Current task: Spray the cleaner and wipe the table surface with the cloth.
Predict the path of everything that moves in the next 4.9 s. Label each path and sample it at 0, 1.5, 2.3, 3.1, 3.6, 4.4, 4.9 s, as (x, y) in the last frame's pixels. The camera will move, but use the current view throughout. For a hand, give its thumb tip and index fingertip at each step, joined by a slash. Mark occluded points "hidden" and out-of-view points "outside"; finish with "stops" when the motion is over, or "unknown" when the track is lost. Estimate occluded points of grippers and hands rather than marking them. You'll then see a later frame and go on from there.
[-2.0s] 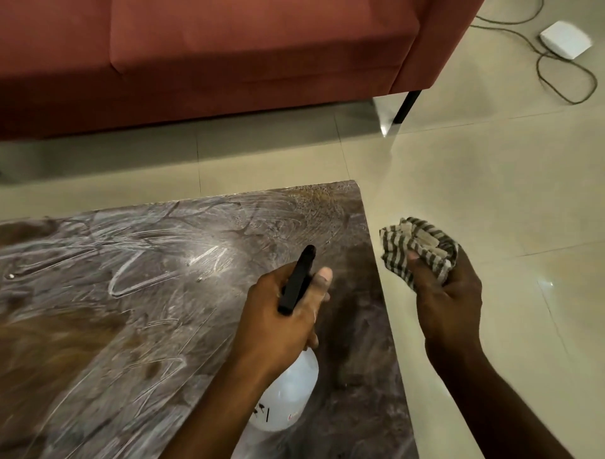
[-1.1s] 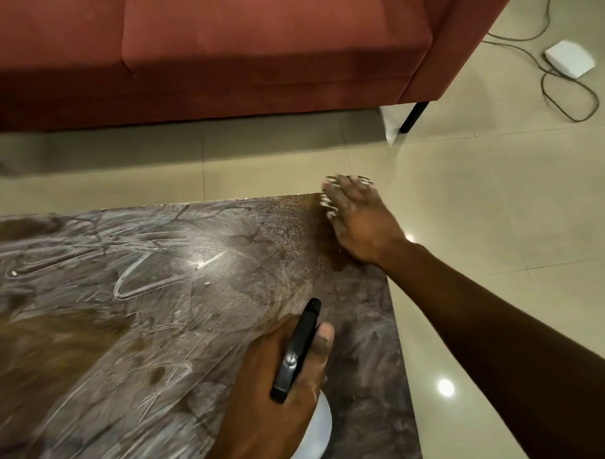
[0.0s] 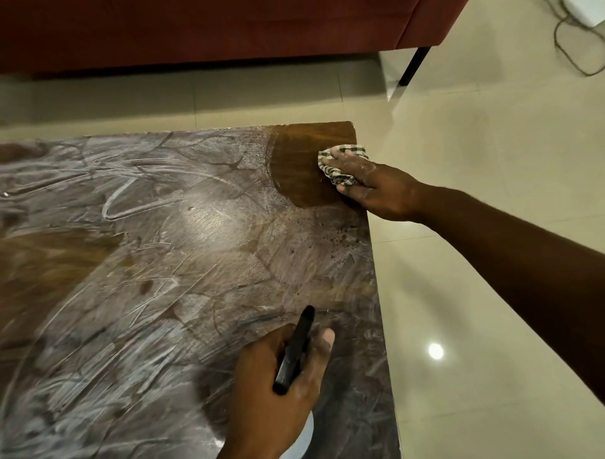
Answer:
white spray bottle with black trigger head: (288, 368) (278, 433) outside outside outside outside outside
checkered cleaning cloth: (341, 166) (329, 193) (333, 288) (356, 379) outside outside (312, 414)
left hand: (334, 334)/(312, 363) (323, 390)/(293, 449) outside outside outside outside outside
right hand: (338, 186)/(323, 156) (326, 218)/(306, 184) (340, 319)/(314, 283) (378, 405)/(338, 379) outside outside/(335, 458) (302, 451)/(292, 399)

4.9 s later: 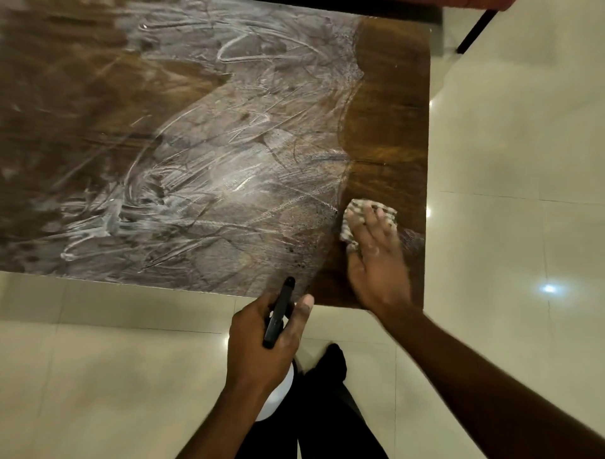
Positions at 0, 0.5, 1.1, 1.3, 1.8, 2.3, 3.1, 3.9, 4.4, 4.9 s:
white spray bottle with black trigger head: (274, 328) (249, 293) (240, 243) (238, 220) (252, 163) (269, 120) (281, 60) (237, 46) (211, 41) (187, 63)
checkered cleaning cloth: (368, 222) (362, 169) (362, 132) (274, 190) (332, 103) (382, 52) (317, 27) (299, 47) (260, 57) (241, 43)
left hand: (306, 298)/(289, 326) (282, 262)/(268, 293) (275, 215)/(259, 244) (272, 194)/(259, 225) (288, 135)/(270, 179) (303, 90)/(292, 129) (312, 29)/(300, 69) (268, 12)/(261, 58) (245, 20)/(237, 44) (220, 32)/(208, 78)
right hand: (355, 248)/(352, 213) (344, 196)/(341, 163) (339, 159)/(341, 124) (287, 236)/(266, 207) (317, 132)/(317, 95) (364, 77)/(364, 46) (307, 71)/(295, 37) (313, 61)/(292, 35) (277, 81)/(250, 65) (262, 57)/(239, 33)

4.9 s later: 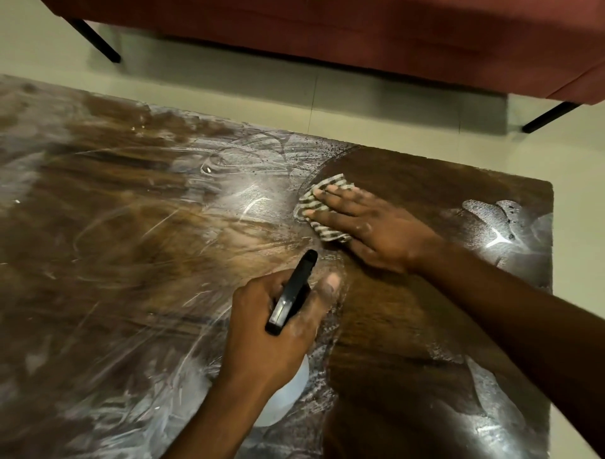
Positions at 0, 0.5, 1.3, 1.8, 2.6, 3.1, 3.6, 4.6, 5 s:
white spray bottle with black trigger head: (283, 310) (265, 398) outside outside outside outside outside outside outside
checkered cleaning cloth: (326, 207) (317, 300) (395, 296) (362, 422) outside outside (351, 455) (162, 426) (276, 318)
left hand: (335, 281)/(305, 318) (316, 371)/(282, 409) outside outside outside outside outside outside outside
right hand: (351, 228)/(324, 194) (336, 334)/(301, 304) (378, 324)/(381, 278) (369, 456)/(351, 406) outside outside/(352, 455) outside/(332, 434) outside (239, 350)/(249, 300)

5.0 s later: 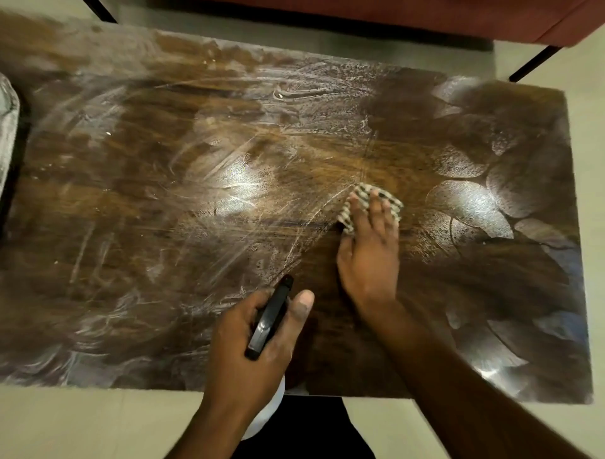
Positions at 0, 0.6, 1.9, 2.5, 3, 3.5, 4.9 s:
white spray bottle with black trigger head: (261, 334) (279, 264) (289, 161) (281, 151) (245, 227) (182, 334) outside
checkered cleaning cloth: (369, 207) (394, 159) (346, 86) (290, 110) (299, 128) (311, 176) (201, 380)
left hand: (307, 298)/(292, 330) (324, 225)/(305, 262) (323, 126)/(309, 170) (313, 113)/(305, 156) (282, 187)/(274, 225) (227, 300)/(217, 323) outside
right hand: (337, 240)/(341, 198) (365, 189)/(372, 150) (336, 115)/(327, 79) (303, 142)/(274, 118) (289, 178)/(270, 140) (300, 204)/(294, 162) (195, 427)/(178, 383)

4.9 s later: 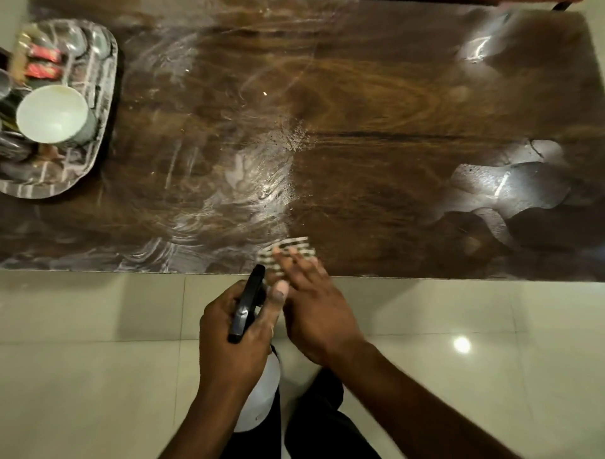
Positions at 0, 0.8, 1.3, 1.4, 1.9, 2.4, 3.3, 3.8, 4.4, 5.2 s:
white spray bottle with black trigger head: (241, 320) (213, 244) (198, 196) (194, 185) (199, 132) (219, 99) (224, 46) (212, 29) (188, 42) (141, 50)
checkered cleaning cloth: (286, 258) (286, 189) (247, 203) (256, 182) (266, 134) (276, 85) (268, 81) (248, 31) (207, 62) outside
left hand: (283, 285)/(277, 302) (253, 212)/(237, 254) (236, 165)/(231, 195) (235, 157)/(218, 195) (239, 102)/(233, 136) (252, 59)/(247, 106) (255, 12)/(249, 62) outside/(236, 40) (216, 7)/(217, 55) (168, 16)/(166, 63)
right hand: (285, 296)/(266, 263) (303, 216)/(275, 190) (241, 251)/(231, 233) (261, 215)/(242, 197) (245, 209)/(228, 194) (277, 113)/(260, 83) (285, 92)/(261, 81) (259, 67)/(233, 41) (241, 92)/(215, 82) (232, 10)/outside

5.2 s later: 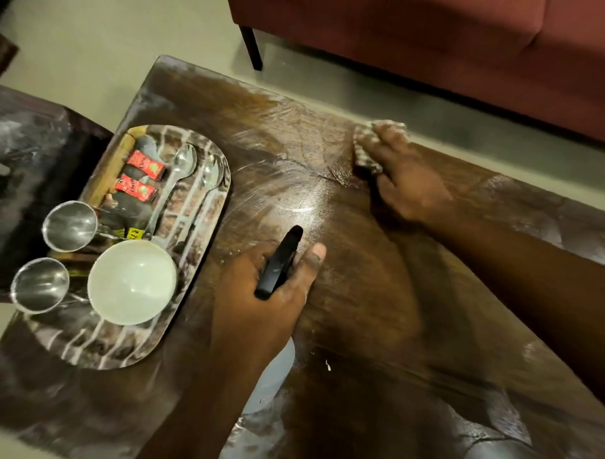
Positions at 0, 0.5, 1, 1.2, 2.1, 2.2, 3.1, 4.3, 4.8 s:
white spray bottle with black trigger head: (270, 277) (253, 277) (213, 309) (209, 335) (164, 447) outside outside outside outside
checkered cleaning cloth: (379, 146) (288, 197) (268, 267) (362, 164) (293, 290) (238, 367) (269, 235) outside outside
left hand: (323, 250)/(295, 289) (299, 248)/(267, 292) (267, 281)/(242, 314) (261, 309)/(227, 347) (229, 425)/outside (216, 438)/outside outside outside outside
right hand: (378, 171)/(361, 132) (317, 206)/(282, 183) (297, 312)/(259, 293) (365, 195)/(348, 154) (275, 339)/(266, 291) (248, 424)/(220, 383) (273, 267)/(255, 221) outside unknown

